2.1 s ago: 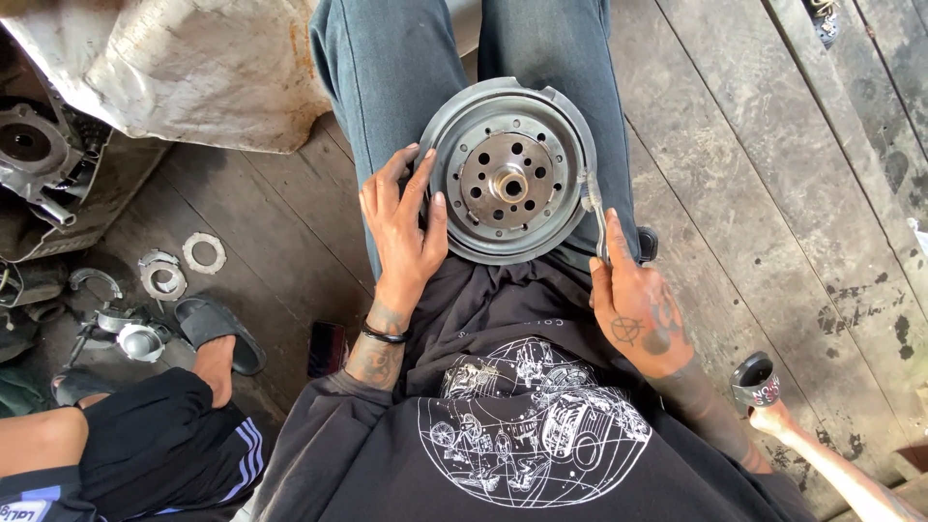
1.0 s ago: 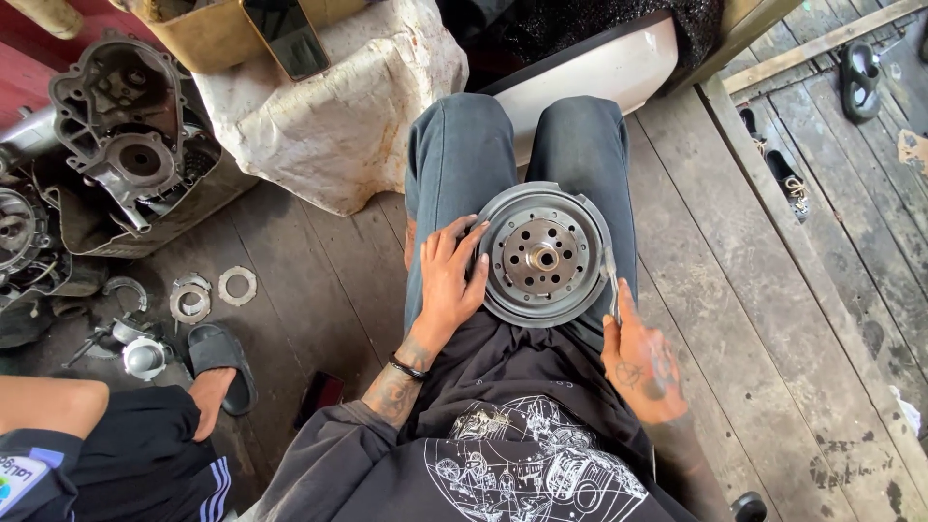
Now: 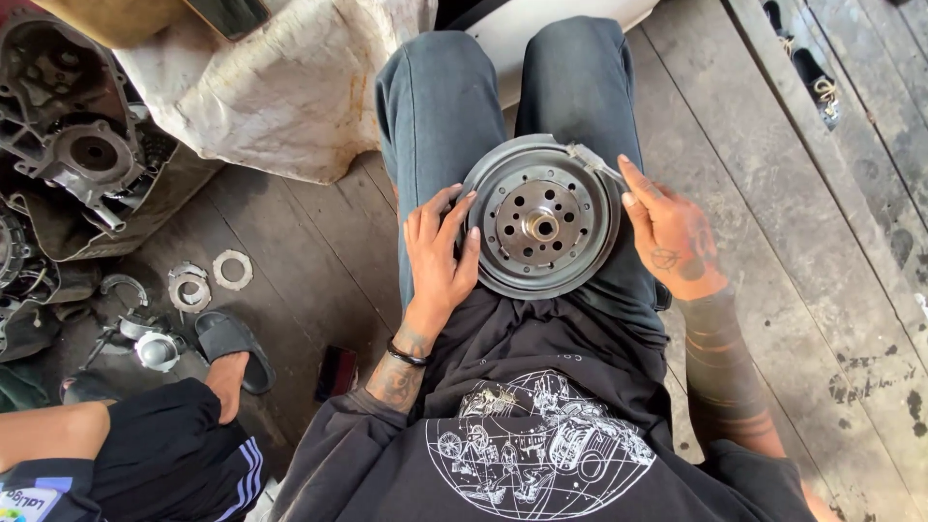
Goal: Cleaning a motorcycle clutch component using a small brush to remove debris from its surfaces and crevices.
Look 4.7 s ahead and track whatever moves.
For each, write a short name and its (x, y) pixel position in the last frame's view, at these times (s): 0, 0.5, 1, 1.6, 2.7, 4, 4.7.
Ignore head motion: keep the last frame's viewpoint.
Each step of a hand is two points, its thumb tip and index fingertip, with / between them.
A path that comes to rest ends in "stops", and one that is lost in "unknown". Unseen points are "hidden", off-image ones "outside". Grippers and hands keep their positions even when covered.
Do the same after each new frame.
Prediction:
blue-handled toothbrush: (624, 181) (648, 215) (647, 265) (643, 236) (623, 122) (551, 111) (553, 114)
left hand: (476, 221)/(479, 190) (477, 223)/(482, 192) (477, 225)/(482, 194) (475, 226)/(481, 196) (443, 238)/(435, 210) (405, 234)/(384, 206) (406, 234)/(385, 205)
right hand: (630, 199)/(621, 154) (655, 231)/(643, 190) (649, 277)/(642, 240) (646, 250)/(638, 213) (620, 134)/(579, 113) (535, 127)/(526, 116) (533, 139)/(550, 118)

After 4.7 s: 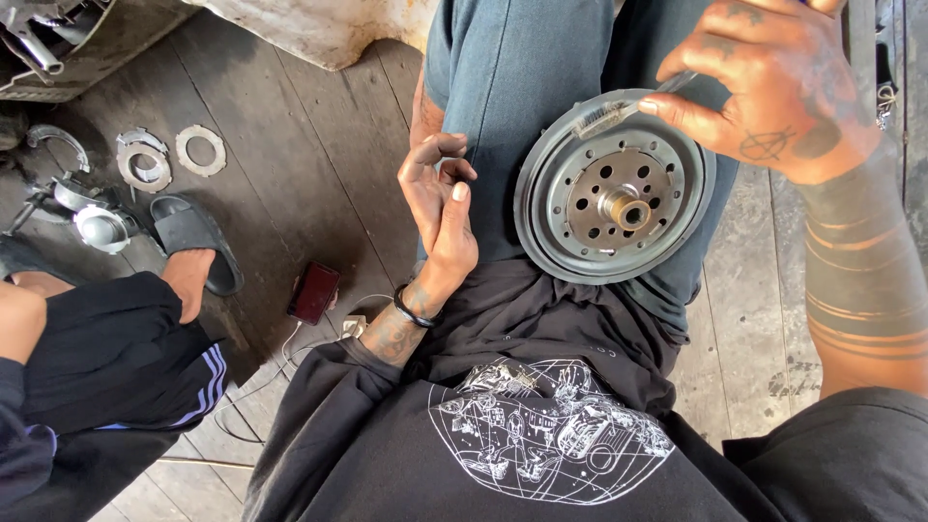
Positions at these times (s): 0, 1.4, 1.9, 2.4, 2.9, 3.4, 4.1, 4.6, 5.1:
right hand: (646, 102)/(680, 80) (655, 72)/(666, 67) (660, 70)/(677, 59) (659, 78)/(680, 75) (661, 67)/(685, 64) (661, 86)/(683, 81) (672, 88)/(696, 74) (668, 82)/(681, 71) (646, 84)/(664, 77)

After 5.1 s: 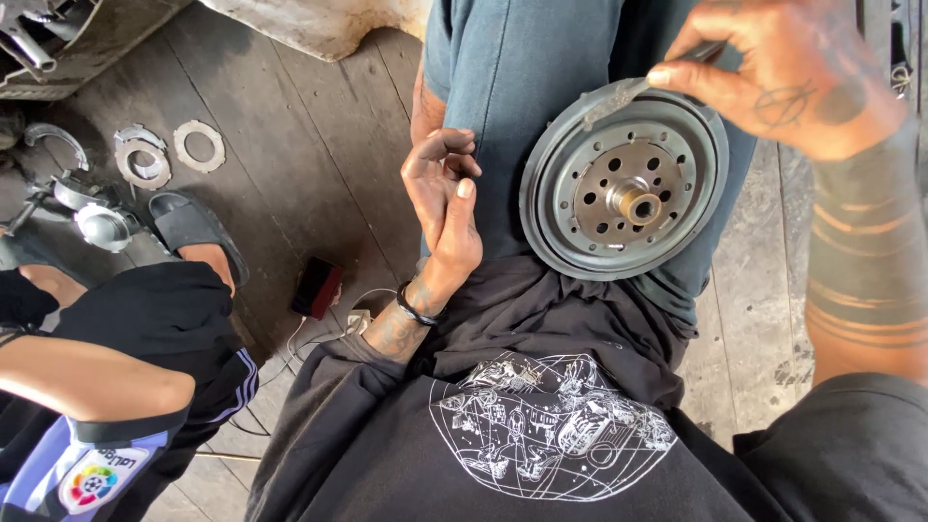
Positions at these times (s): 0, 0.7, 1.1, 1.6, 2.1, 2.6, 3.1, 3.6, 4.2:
blue-handled toothbrush: (692, 57) (639, 68) (617, 89) (766, 69) (626, 92) (678, 67) (754, 159) (709, 251) (667, 318)
left hand: (464, 183)/(448, 138) (467, 183)/(449, 138) (465, 182)/(447, 137) (468, 181)/(450, 136) (466, 182)/(446, 136) (466, 185)/(448, 137) (471, 185)/(459, 140) (478, 187)/(466, 144) (486, 184)/(464, 142)
right hand: (655, 75)/(674, 67) (613, 96)/(630, 85) (590, 113)/(613, 99) (713, 79)/(737, 77) (600, 119)/(621, 105) (648, 84)/(664, 81) (734, 150)/(752, 165) (713, 239)/(713, 265) (673, 304)/(668, 322)

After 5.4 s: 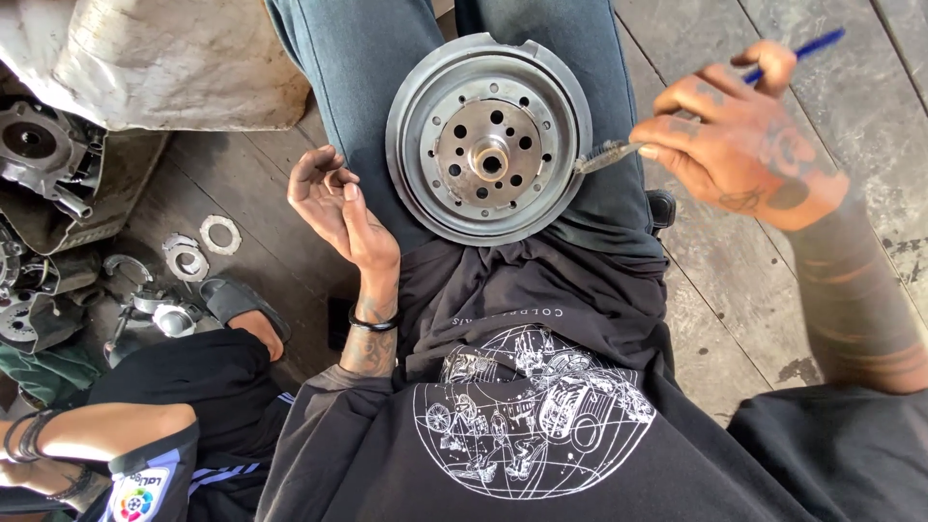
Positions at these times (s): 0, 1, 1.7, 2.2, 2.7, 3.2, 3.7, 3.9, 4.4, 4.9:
blue-handled toothbrush: (696, 110) (627, 158) (543, 246) (648, 212) (626, 202) (553, 241) (634, 207) (626, 211) (605, 201) (608, 211)
right hand: (642, 135)/(637, 139) (590, 190)/(588, 188) (504, 253)/(515, 255) (607, 215)/(608, 205) (585, 216)/(586, 211) (515, 246)/(516, 239) (592, 221)/(590, 212) (590, 225)/(587, 218) (564, 219)/(565, 212) (567, 222)/(570, 215)

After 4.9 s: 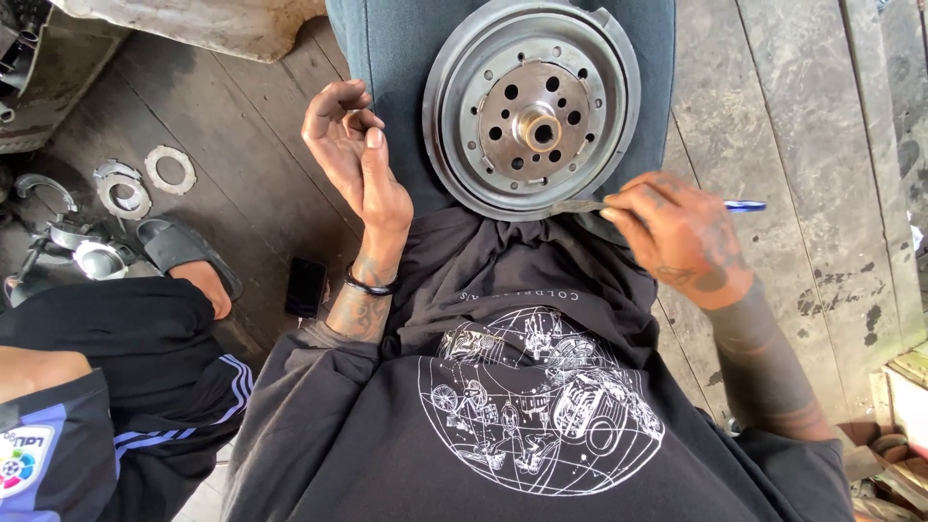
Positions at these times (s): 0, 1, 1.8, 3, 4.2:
blue-handled toothbrush: (652, 206) (636, 210) (565, 228) (683, 157) (637, 196)
right hand: (606, 211)/(611, 204) (588, 215)/(592, 210) (536, 229)/(541, 222) (624, 184)/(631, 177) (587, 210)/(599, 213)

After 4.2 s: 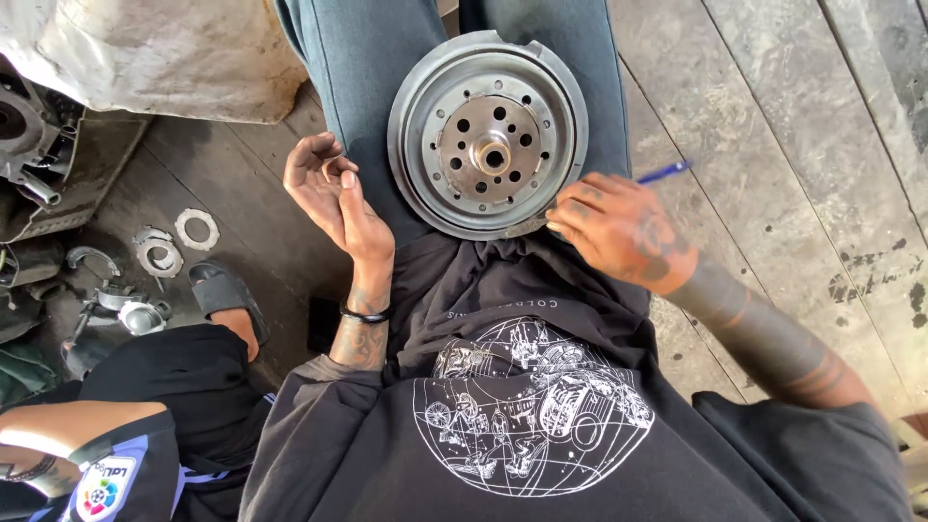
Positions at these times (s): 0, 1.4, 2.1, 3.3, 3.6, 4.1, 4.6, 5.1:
blue-handled toothbrush: (594, 200) (489, 219) (648, 189) (572, 233) (600, 219) (588, 220) (637, 194) (557, 228)
left hand: (346, 169)/(314, 139) (327, 180)/(301, 150) (344, 183)/(313, 148) stops
right hand: (549, 219)/(563, 220) (460, 213)/(460, 203) (594, 211)/(593, 204) (532, 239)/(526, 235) (551, 225)/(549, 224) (536, 229)/(537, 227) (585, 205)/(583, 204) (514, 236)/(512, 233)

